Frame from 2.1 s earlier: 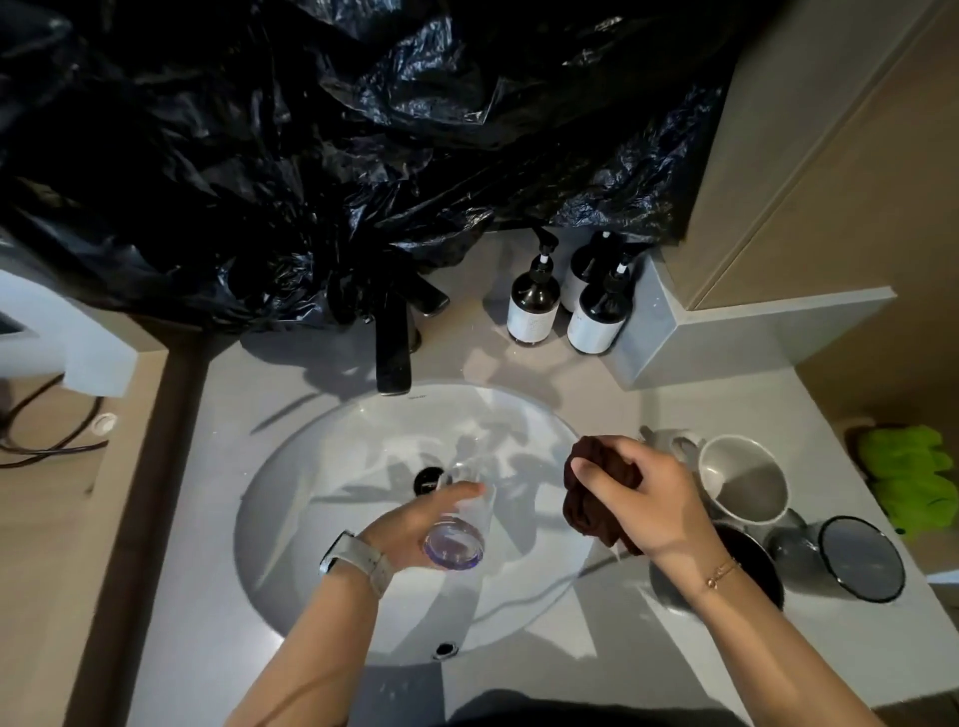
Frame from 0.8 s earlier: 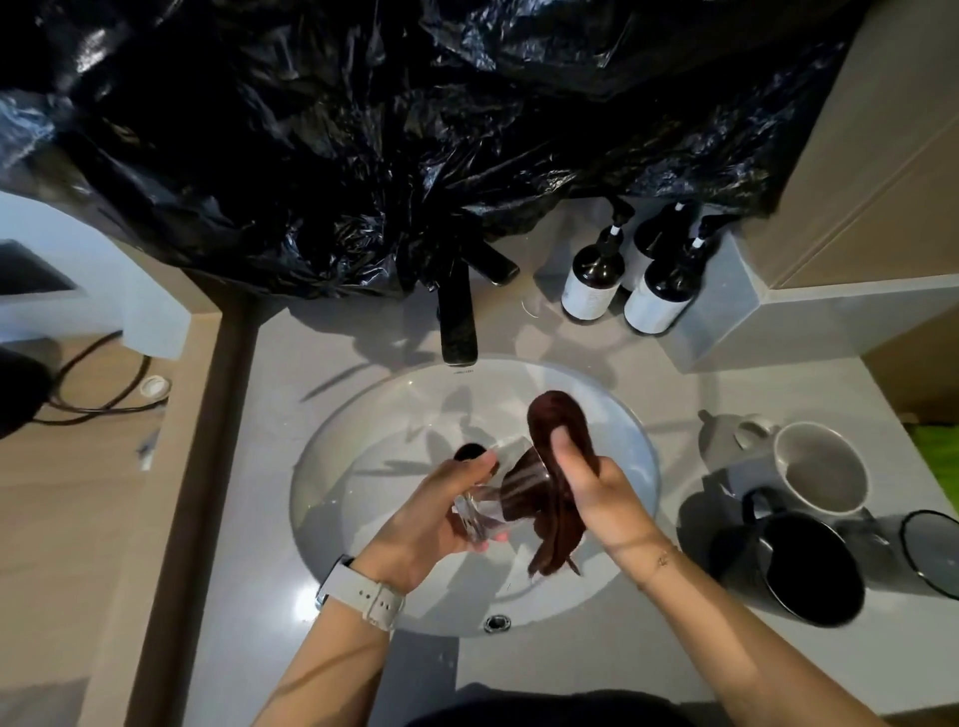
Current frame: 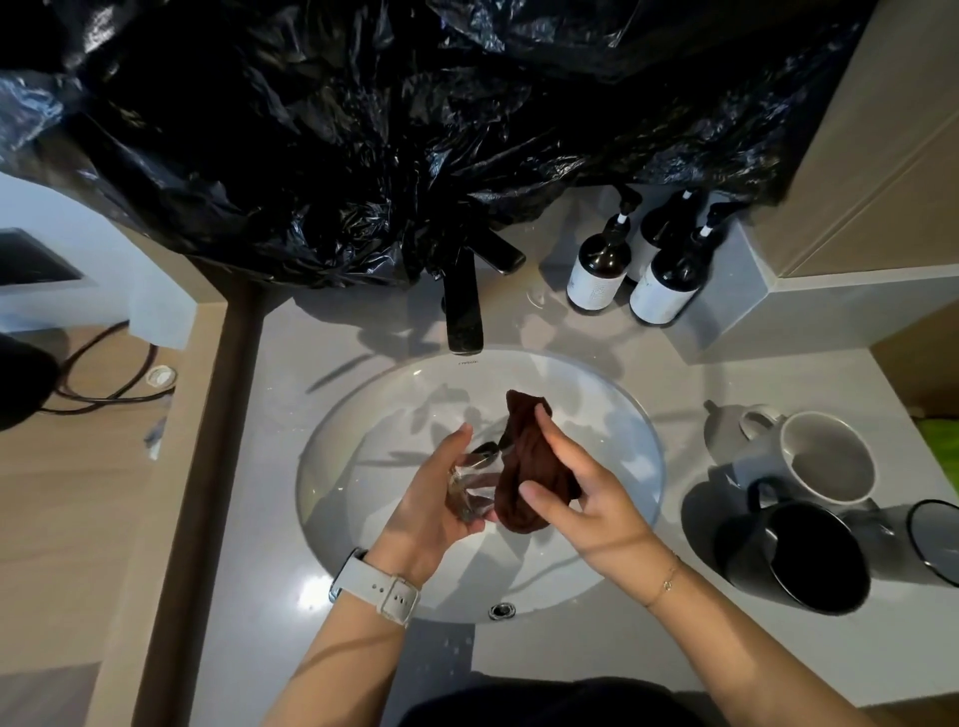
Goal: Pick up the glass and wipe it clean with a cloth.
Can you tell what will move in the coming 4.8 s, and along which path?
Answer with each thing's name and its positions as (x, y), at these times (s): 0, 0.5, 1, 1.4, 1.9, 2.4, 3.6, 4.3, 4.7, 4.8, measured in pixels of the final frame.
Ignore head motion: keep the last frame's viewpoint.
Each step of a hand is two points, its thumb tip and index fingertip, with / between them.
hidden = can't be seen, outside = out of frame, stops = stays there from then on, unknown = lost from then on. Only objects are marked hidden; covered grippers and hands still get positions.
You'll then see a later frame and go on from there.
clear iridescent glass: (494, 478) (510, 467) (531, 466) (525, 442) (534, 447) (543, 454) (552, 441) (545, 460) (557, 450) (552, 454)
dark brown cloth: (530, 465) (550, 470) (550, 489) (561, 459) (551, 490) (561, 488) (573, 481) (587, 469) (608, 472) (613, 490)
left hand: (479, 429)/(495, 465) (502, 418)/(537, 447) (514, 408)/(539, 433) (504, 396)/(506, 428) (490, 396)/(525, 429) (498, 386)/(582, 439) (510, 384)/(558, 417) (512, 423)/(529, 432) (504, 410)/(537, 426) (503, 420)/(537, 445)
right hand: (515, 484)/(532, 413) (521, 499)/(536, 407) (516, 527)/(504, 454) (528, 467)/(507, 440) (515, 523)/(510, 465) (525, 525)/(521, 467) (532, 512)/(528, 453) (555, 445)/(531, 440) (578, 457)/(564, 443) (581, 500)/(572, 466)

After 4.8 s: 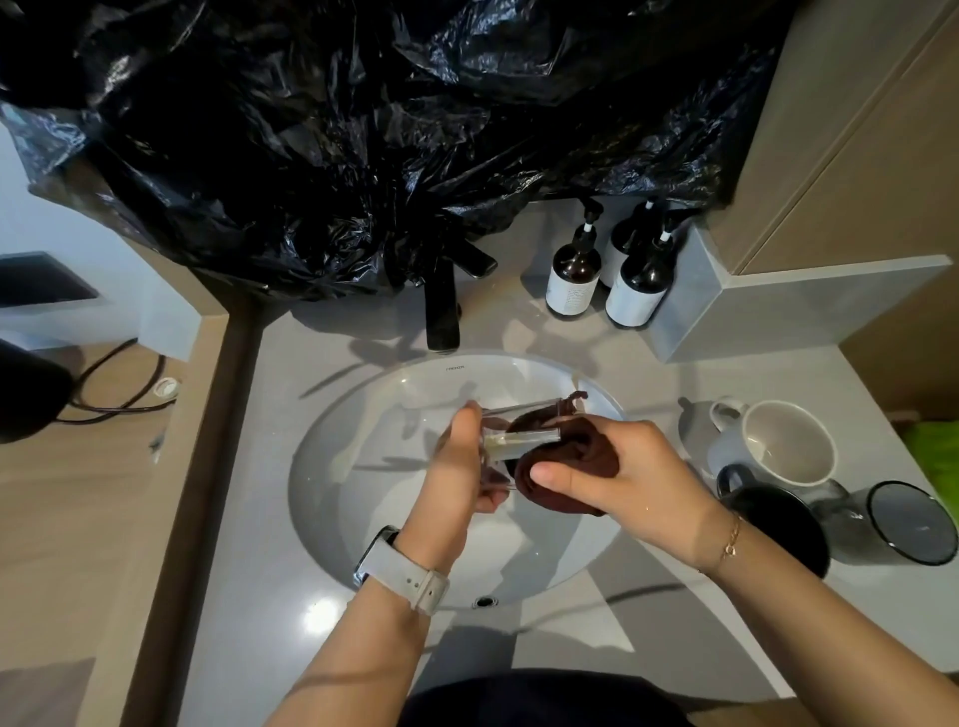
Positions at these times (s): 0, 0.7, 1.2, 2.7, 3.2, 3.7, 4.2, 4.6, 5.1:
clear iridescent glass: (520, 439) (517, 428) (517, 398) (508, 398) (516, 404) (493, 394) (510, 407) (511, 407) (526, 415)
dark brown cloth: (566, 462) (567, 419) (577, 366) (568, 390) (567, 377) (541, 411) (549, 420) (548, 457) (562, 467)
left hand: (474, 408)/(506, 432) (487, 406)/(527, 431) (502, 350)/(555, 372) (483, 377)/(489, 406) (475, 378)/(490, 406) (481, 372)/(488, 398) (489, 378)/(495, 415) (524, 416)/(516, 446) (537, 425)/(534, 451)
right hand: (536, 470)/(532, 443) (550, 390)/(552, 406) (569, 328)/(555, 340) (554, 362)/(549, 342) (556, 334)/(538, 329) (532, 374)/(531, 336) (526, 406)/(543, 367) (542, 377)/(534, 405) (553, 388)/(538, 420)

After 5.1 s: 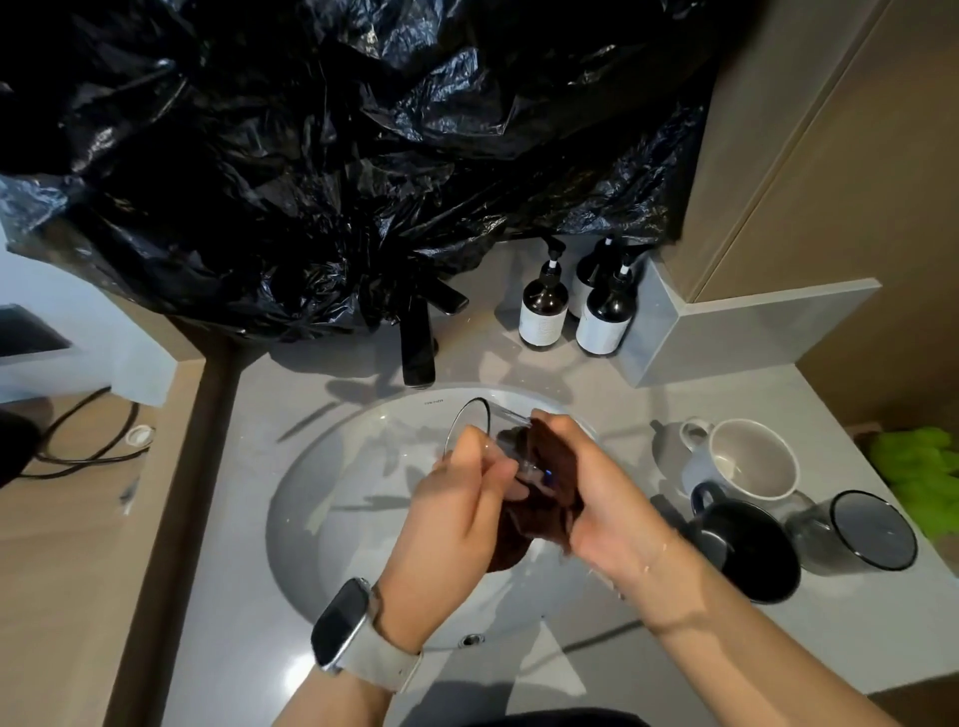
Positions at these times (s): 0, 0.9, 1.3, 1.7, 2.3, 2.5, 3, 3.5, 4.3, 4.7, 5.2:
clear iridescent glass: (498, 445) (480, 467) (308, 506) (223, 518) (342, 527) (461, 506) (789, 386) (782, 397) (766, 369) (761, 376) (761, 376)
dark brown cloth: (536, 495) (515, 514) (454, 535) (281, 686) (329, 641) stops
smoky grey glass: (854, 532) (854, 532) (854, 532) (854, 532) (854, 532) (854, 532) (854, 532) (867, 489) (820, 360) stops
white mug: (745, 462) (745, 462) (745, 462) (745, 462) (745, 462) (745, 462) (745, 462) (745, 462) (745, 462) (746, 461) (708, 445)
black mug: (745, 549) (745, 549) (745, 549) (745, 549) (745, 549) (745, 549) (745, 549) (745, 549) (745, 549) (745, 549) (791, 556)
left hand: (509, 454)/(507, 480) (462, 446)/(465, 481) (271, 489)/(283, 505) (171, 502)/(195, 527) (318, 509)/(329, 530) (461, 485)/(462, 513) (839, 390)/(811, 401) (828, 411)/(800, 420) (771, 366)/(774, 354) (711, 412)/(714, 428) (654, 431)/(664, 459)
right hand: (524, 417)/(510, 449) (513, 436)/(502, 463) (425, 495)/(443, 480) (274, 710)/(270, 647) (451, 572)/(433, 544) (564, 556)/(548, 524) (899, 523)/(865, 441) (889, 513)/(865, 454) (817, 377)/(831, 335) (803, 526)/(808, 537) (775, 496)/(754, 495)

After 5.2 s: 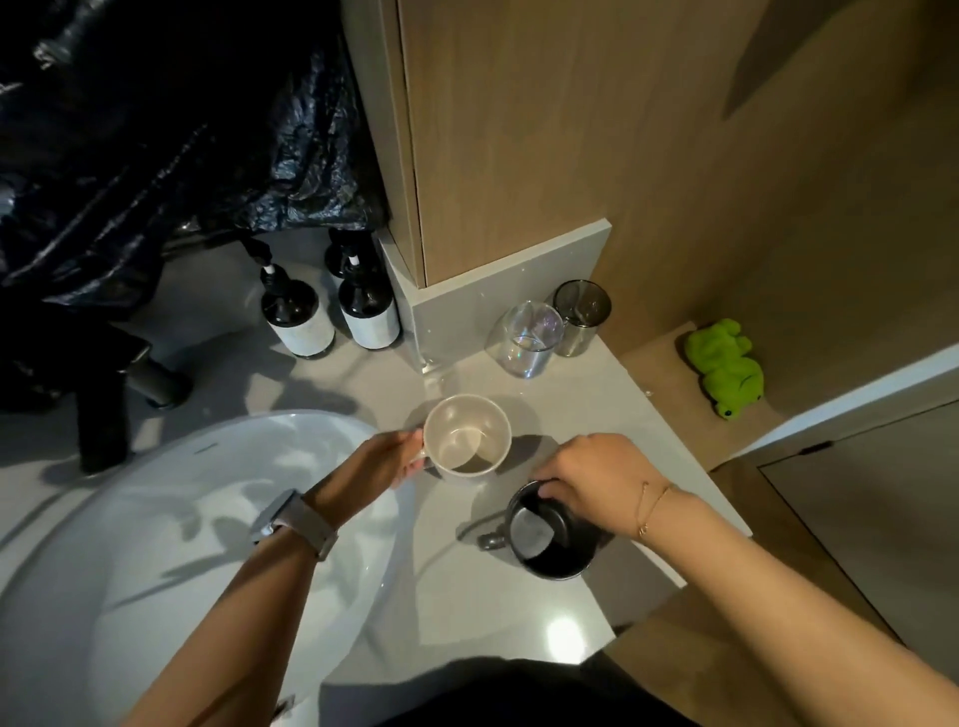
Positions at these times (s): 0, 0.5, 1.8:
white mug: (466, 438) (464, 449) (400, 382)
black mug: (550, 529) (552, 479) (477, 363)
left hand: (424, 431)/(429, 463) (434, 479)/(435, 517) (413, 428)/(435, 444)
right hand: (533, 472)/(522, 471) (521, 566)/(509, 549) (494, 398)/(499, 422)

